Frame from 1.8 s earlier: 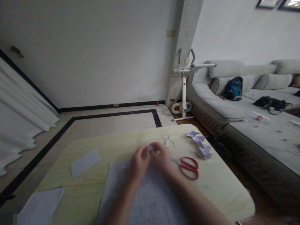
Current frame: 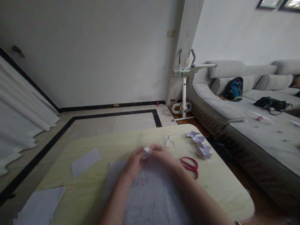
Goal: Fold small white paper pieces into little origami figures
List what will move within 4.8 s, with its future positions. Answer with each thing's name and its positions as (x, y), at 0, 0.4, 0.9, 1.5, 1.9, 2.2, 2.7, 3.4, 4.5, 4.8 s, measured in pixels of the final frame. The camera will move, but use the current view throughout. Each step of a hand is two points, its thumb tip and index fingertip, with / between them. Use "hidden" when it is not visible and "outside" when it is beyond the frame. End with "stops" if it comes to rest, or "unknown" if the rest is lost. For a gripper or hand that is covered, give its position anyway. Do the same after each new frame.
small folded white paper piece: (146, 151) (147, 151) (146, 152) (147, 151) (150, 144) (148, 144) (151, 146) (153, 145) (148, 145) (149, 145)
left hand: (147, 150)/(148, 153) (147, 150)/(148, 152) (148, 152)/(148, 153) (148, 151)/(148, 153) (151, 152)/(151, 148) (148, 148)/(148, 146) (149, 150)/(149, 149) (151, 151)/(153, 152) (147, 147)/(148, 145) (149, 148)/(151, 145)
right hand: (149, 153)/(150, 153) (148, 154)/(150, 154) (147, 154)/(150, 156) (148, 153)/(150, 155) (150, 147)/(154, 151) (150, 146)/(150, 147) (149, 148)/(148, 147) (152, 145)/(153, 150) (149, 149)/(149, 152) (150, 150)/(150, 152)

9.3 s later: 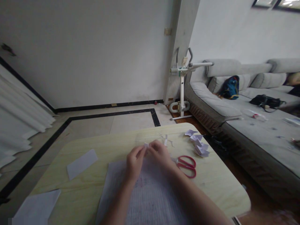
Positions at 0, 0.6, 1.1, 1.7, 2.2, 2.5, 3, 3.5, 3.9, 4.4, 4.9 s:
right hand: (149, 147)/(150, 150) (148, 147)/(149, 149) (149, 147)/(149, 150) (151, 147)/(150, 150) (147, 147)/(146, 145) (148, 148)/(147, 146) (149, 150)/(146, 146) (149, 149)/(147, 145) (149, 150)/(148, 144) (150, 148)/(149, 142) (151, 148)/(150, 142)

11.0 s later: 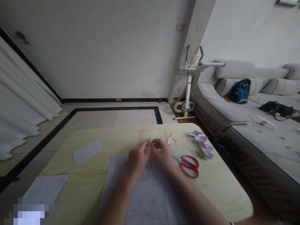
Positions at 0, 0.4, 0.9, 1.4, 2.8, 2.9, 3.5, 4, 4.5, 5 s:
small folded white paper piece: (150, 141) (151, 142) (150, 142) (150, 141) (206, 136) (213, 139) (206, 146) (206, 145) hidden hidden
right hand: (152, 145)/(151, 144) (151, 146)/(150, 144) (151, 146)/(150, 145) (152, 146)/(150, 144) (207, 137)/(205, 137) (214, 140)/(213, 140) (208, 150)/(206, 150) (208, 151)/(207, 151) (209, 152)/(206, 150) (201, 157)/(203, 149)

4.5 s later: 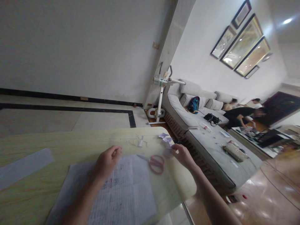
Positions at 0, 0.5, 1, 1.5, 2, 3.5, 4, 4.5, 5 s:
white origami figure: (168, 151) (168, 153) (168, 156) (166, 155) (130, 150) (122, 149) (124, 149) (125, 147) (126, 147)
left hand: (120, 150)/(121, 151) (120, 150)/(122, 152) (120, 150)/(121, 152) (124, 151)/(125, 154) (126, 148)/(129, 149) (120, 146)/(123, 143) (121, 146)/(124, 144) (120, 147)/(121, 142) (124, 148)/(122, 143)
right hand: (173, 151)/(171, 150) (167, 156)/(169, 149) (168, 159)/(167, 155) (164, 158)/(164, 153) (129, 154)/(130, 149) (127, 148)/(125, 147) (125, 150)/(126, 150) (124, 152)/(125, 147) (126, 152)/(125, 146)

